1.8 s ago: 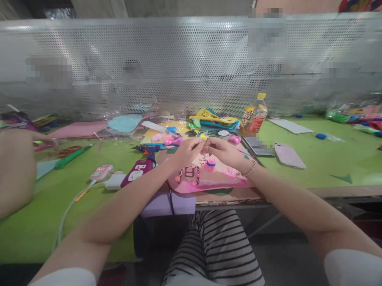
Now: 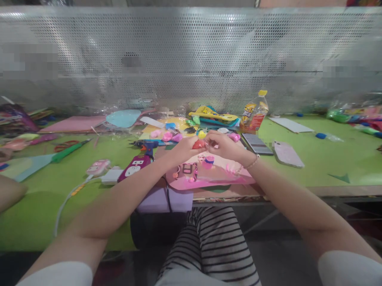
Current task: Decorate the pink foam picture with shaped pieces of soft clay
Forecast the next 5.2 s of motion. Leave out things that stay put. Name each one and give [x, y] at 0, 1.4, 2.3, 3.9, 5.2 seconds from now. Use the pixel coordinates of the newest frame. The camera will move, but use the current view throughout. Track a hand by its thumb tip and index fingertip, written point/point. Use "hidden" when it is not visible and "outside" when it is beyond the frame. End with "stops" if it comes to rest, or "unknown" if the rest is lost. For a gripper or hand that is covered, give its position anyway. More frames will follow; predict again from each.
red clay in clear plastic bag: [199, 145] hidden [199, 145] hidden [168, 146]
small piece of red clay: hidden [218, 122] hidden [217, 132] hidden
left hand: [207, 148]/[197, 149] [170, 143]/[171, 140] [200, 151]/[198, 147] unknown
right hand: [208, 147]/[207, 148] [219, 126]/[217, 122] [205, 148]/[209, 152] [214, 130]/[218, 138] [192, 279]/[190, 223]

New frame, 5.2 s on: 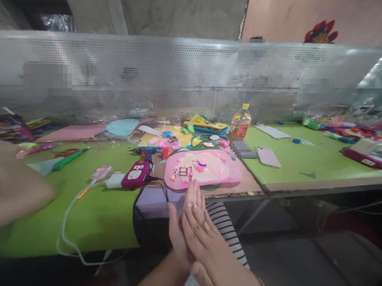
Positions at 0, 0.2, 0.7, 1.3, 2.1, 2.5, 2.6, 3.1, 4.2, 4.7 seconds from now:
small piece of red clay: hidden hidden hidden hidden hidden hidden [187, 213] hidden [218, 204] [210, 150]
right hand: [188, 256]/[186, 212] [191, 245]/[191, 205] [191, 244]/[191, 203] [186, 258]/[187, 213] [188, 258]/[183, 213] [188, 252]/[183, 210] [188, 251]/[183, 210] [189, 247]/[183, 207] [221, 206]/[214, 202] [206, 154]/[206, 152]

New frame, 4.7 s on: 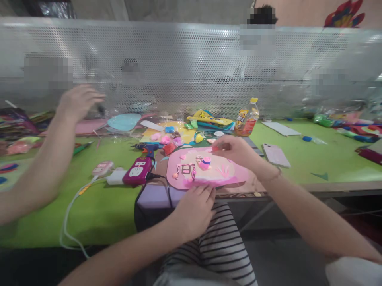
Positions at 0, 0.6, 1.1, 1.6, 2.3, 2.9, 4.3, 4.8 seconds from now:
small piece of red clay: [215, 148] [211, 143] [208, 141] [205, 142] hidden hidden hidden hidden
left hand: [220, 204]/[219, 189] [185, 150]/[186, 155] [181, 147]/[180, 151] [180, 147]/[179, 152] [181, 149]/[180, 155] [181, 151]/[181, 155] [179, 149]/[181, 146] unknown
right hand: [211, 153]/[211, 150] [203, 143]/[199, 142] [207, 137]/[207, 143] [204, 142]/[202, 145] [200, 153]/[195, 153] [201, 153]/[195, 153] [200, 153]/[203, 151] [205, 149]/[203, 152]

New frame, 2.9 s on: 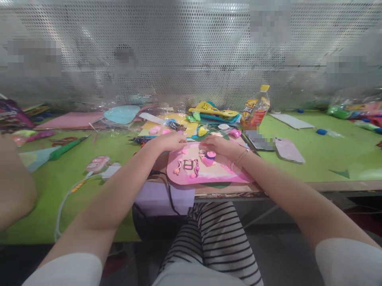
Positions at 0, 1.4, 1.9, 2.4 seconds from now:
left hand: [183, 144]/[183, 150] [180, 142]/[182, 140] unknown
right hand: [204, 148]/[199, 147] [204, 147]/[207, 145] stops

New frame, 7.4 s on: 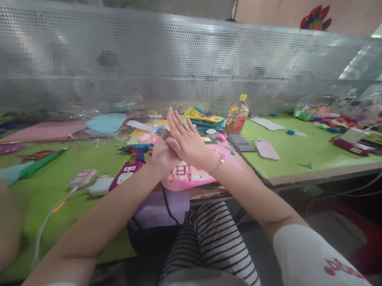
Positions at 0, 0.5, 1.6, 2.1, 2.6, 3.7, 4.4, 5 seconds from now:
right hand: [160, 146]/[157, 121] [174, 156]/[163, 144] [230, 165]/[225, 163] [235, 165]/[224, 162] [235, 166]/[225, 159] [227, 143]/[227, 142] [236, 137]/[233, 137] [236, 136]/[234, 136]

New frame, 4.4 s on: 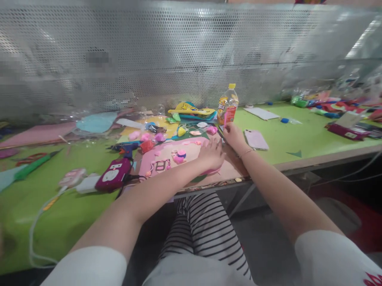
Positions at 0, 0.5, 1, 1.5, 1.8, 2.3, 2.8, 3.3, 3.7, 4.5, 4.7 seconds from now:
pink plastic sculpting tool: [226, 127] [225, 124] [224, 123] [221, 125] [214, 138] [214, 141] [213, 146] [213, 146] stops
left hand: [225, 153]/[220, 140] [222, 143]/[221, 137] [224, 153]/[222, 141] unknown
right hand: [224, 130]/[222, 129] [224, 129]/[222, 128] [224, 129]/[222, 128] [218, 133]/[217, 131] [211, 143]/[211, 142] [210, 147]/[211, 146] [210, 150]/[210, 150] stops

